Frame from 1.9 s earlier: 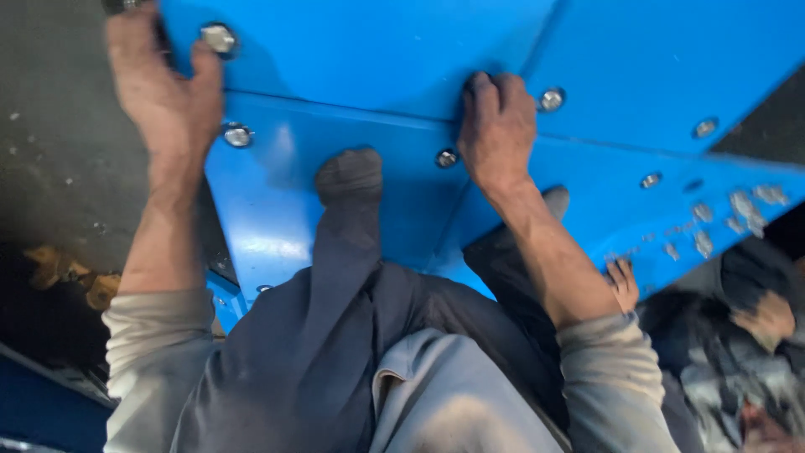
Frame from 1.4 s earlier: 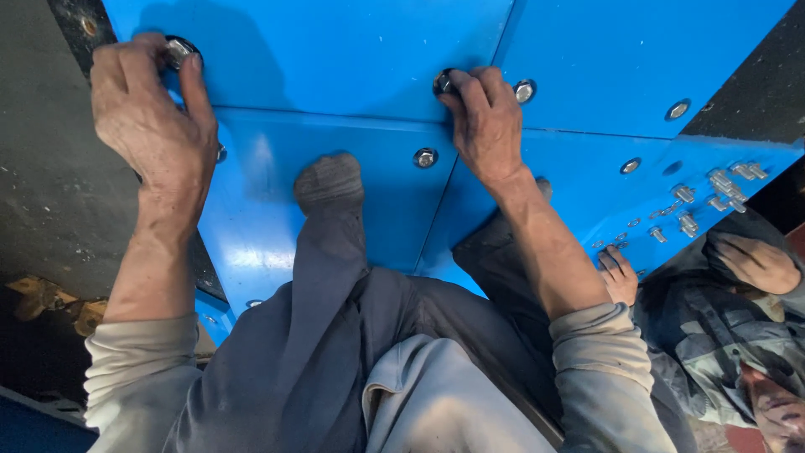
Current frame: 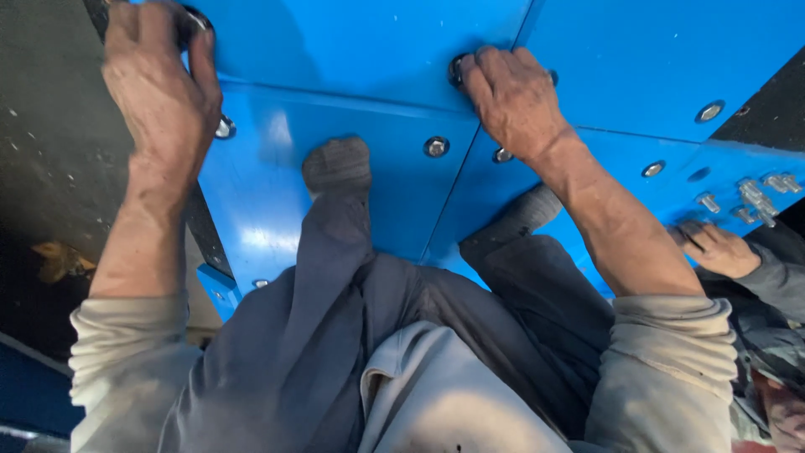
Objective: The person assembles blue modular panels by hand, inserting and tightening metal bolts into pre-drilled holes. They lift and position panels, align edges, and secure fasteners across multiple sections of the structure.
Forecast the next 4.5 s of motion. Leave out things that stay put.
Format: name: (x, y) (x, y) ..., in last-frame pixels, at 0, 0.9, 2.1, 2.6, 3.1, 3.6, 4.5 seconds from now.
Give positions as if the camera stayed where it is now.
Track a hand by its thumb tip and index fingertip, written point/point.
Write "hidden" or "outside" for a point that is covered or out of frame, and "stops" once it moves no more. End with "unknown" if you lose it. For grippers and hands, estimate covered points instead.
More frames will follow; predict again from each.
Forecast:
silver hex bolt: (195, 21) (192, 40) (197, 40) stops
silver hex bolt: (459, 70) (451, 86) (455, 79) stops
left hand: (196, 48)/(181, 28) (210, 66)/(172, 40) (194, 61)/(176, 43) (197, 66)/(180, 40) (201, 52)/(168, 29) (200, 61)/(194, 43) (205, 51)/(164, 19)
right hand: (475, 87)/(466, 71) (458, 96)/(453, 76) (448, 97)/(463, 79) (451, 92)/(468, 80) (471, 97)/(454, 81) (454, 95)/(474, 83) (463, 92)/(481, 85)

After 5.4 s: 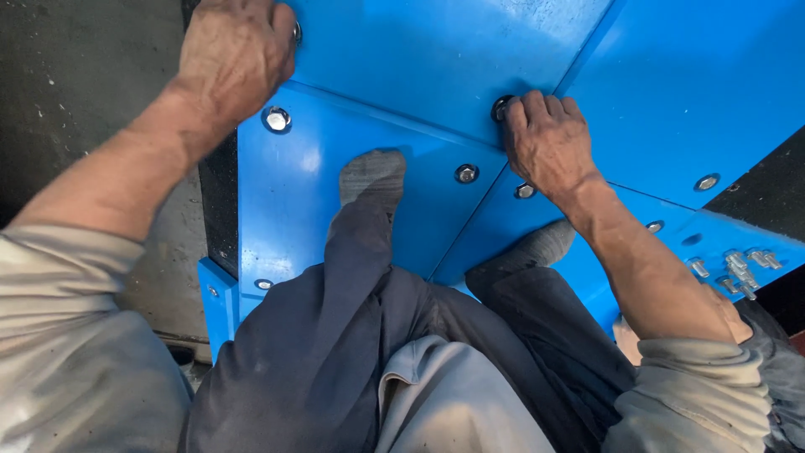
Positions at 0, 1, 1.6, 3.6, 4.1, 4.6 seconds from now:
silver hex bolt: (294, 30) (284, 27) hidden (282, 6) (282, 6) (275, 11)
blue plastic panel: (434, 53) (434, 53) (434, 53) hidden hidden (412, 35)
left hand: (276, 39)/(265, 21) (268, 39)/(249, 28) (295, 36)/(281, 25) unknown
right hand: (518, 128)/(519, 114) (508, 127)/(503, 115) (514, 127)/(516, 120) unknown

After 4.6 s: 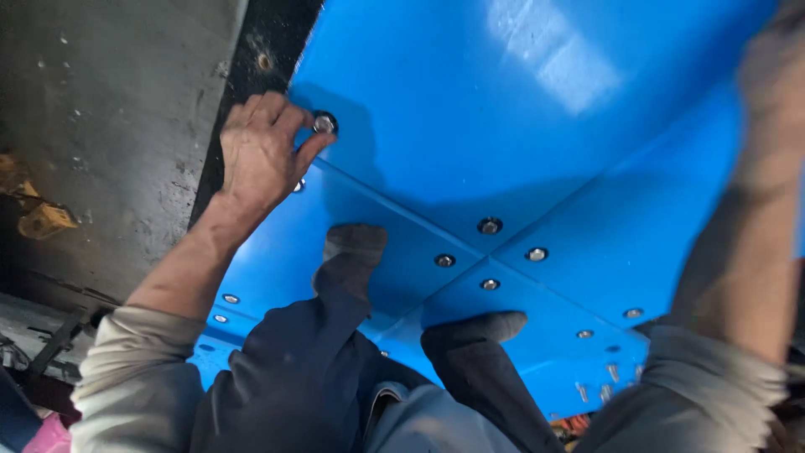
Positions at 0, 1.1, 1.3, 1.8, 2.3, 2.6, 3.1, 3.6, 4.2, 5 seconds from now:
left hand: (329, 140)/(306, 124) (316, 122)/(308, 113) (317, 116)/(291, 98) (322, 116)/(289, 105) (307, 120)/(298, 106) (308, 130)/(300, 112) (297, 123)/(283, 89) (321, 140)/(312, 122) (324, 127)/(304, 120) (315, 129)/(296, 117)
right hand: (724, 47)/outside (497, 241)/(502, 231) (490, 245)/(496, 238) (496, 238)/(502, 229) (492, 241)/(498, 230) (488, 251)/(507, 242) (481, 231)/(498, 235) (477, 229)/(496, 235) (487, 242)/(488, 236) (479, 231)/(500, 236)

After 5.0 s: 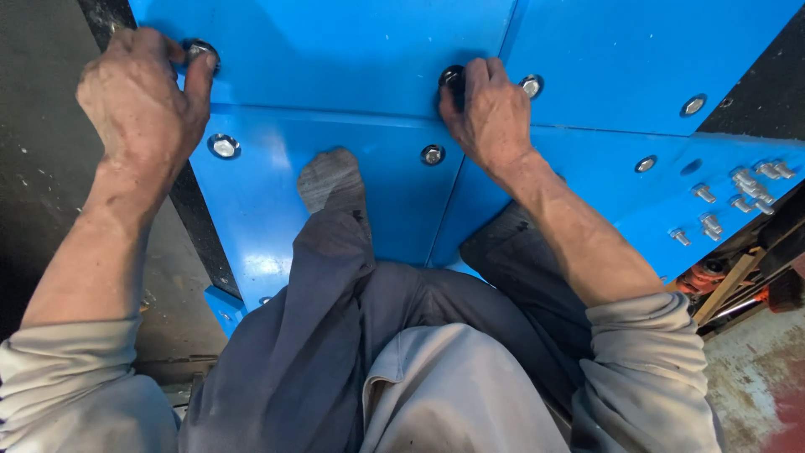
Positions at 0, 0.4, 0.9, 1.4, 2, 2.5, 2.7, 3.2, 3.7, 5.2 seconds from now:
left hand: (195, 72)/(168, 69) (235, 72)/(224, 54) (429, 96)/(434, 72) (438, 93)/(445, 85) (455, 98)/(451, 87) (461, 95)/(453, 92) (459, 97)/(450, 90) (456, 98)/(441, 93) (463, 94)/(447, 85) (465, 84)/(443, 72)
right hand: (444, 94)/(470, 84) (445, 87)/(469, 77) (446, 89)/(472, 71) (510, 118)/(525, 96) (534, 159)/(534, 155) (508, 163)/(505, 157) (506, 164)/(503, 157) (525, 166)/(521, 158) (515, 159)/(511, 150) (509, 137)/(507, 126)

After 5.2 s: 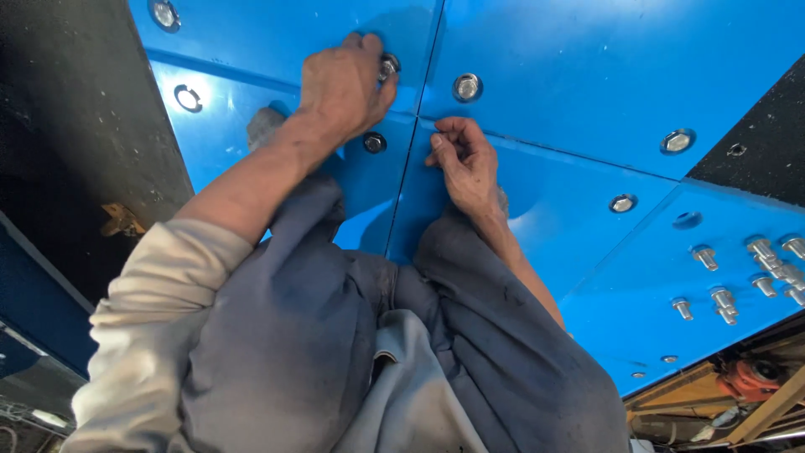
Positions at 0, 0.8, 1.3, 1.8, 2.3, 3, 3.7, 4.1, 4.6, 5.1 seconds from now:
silver hex bolt: (386, 67) (366, 68) (371, 66) (380, 66) (384, 66) stops
silver hex bolt: (704, 257) (704, 257) (704, 257) (704, 257) (704, 257) (704, 257) (704, 257) (723, 242) (680, 166) (606, 78)
blue plastic panel: (283, 35) (303, 46) (305, 37) (304, 35) (317, 33) outside stops
left hand: (392, 75)/(368, 60) (123, 16)/outside (122, 6)/outside (121, 15)/outside (129, 0)/outside (333, 74)/(316, 11) (381, 31)/outside (435, 83)/(435, 27) (356, 75)/(364, 24) (353, 0)/outside
right hand: (436, 138)/(438, 127) (361, 78)/(358, 58) (356, 75)/(367, 58) (366, 77)/(382, 64) (371, 77)/(387, 60) (592, 230)/(633, 236) (661, 261)/(695, 276) (744, 247)/(722, 243) (678, 163)/(697, 143) (590, 90)/(630, 47)

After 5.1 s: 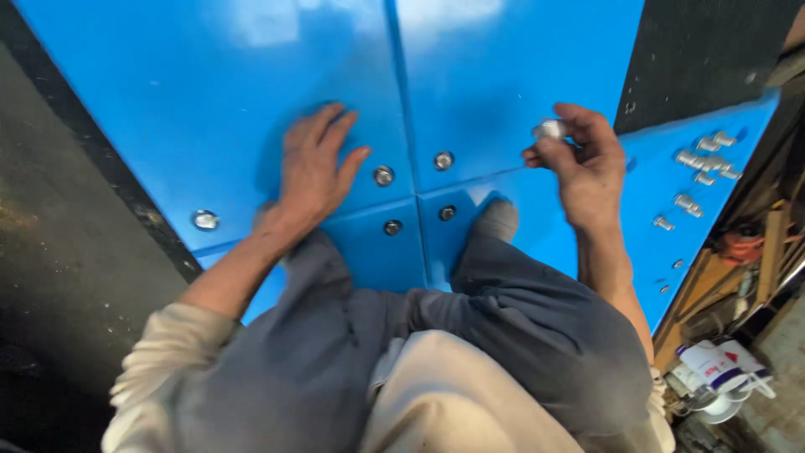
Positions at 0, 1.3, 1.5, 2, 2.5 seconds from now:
silver hex bolt: (550, 131) outside outside outside outside
blue plastic panel: (226, 107) (230, 58) (230, 55) (243, 53) (241, 51)
left hand: (365, 154)/(352, 115) (80, 39)/(10, 32) (78, 45)/(9, 40) (90, 55)/(15, 43) (87, 51)/(14, 40)
right hand: (546, 142)/(555, 112) outside outside outside outside

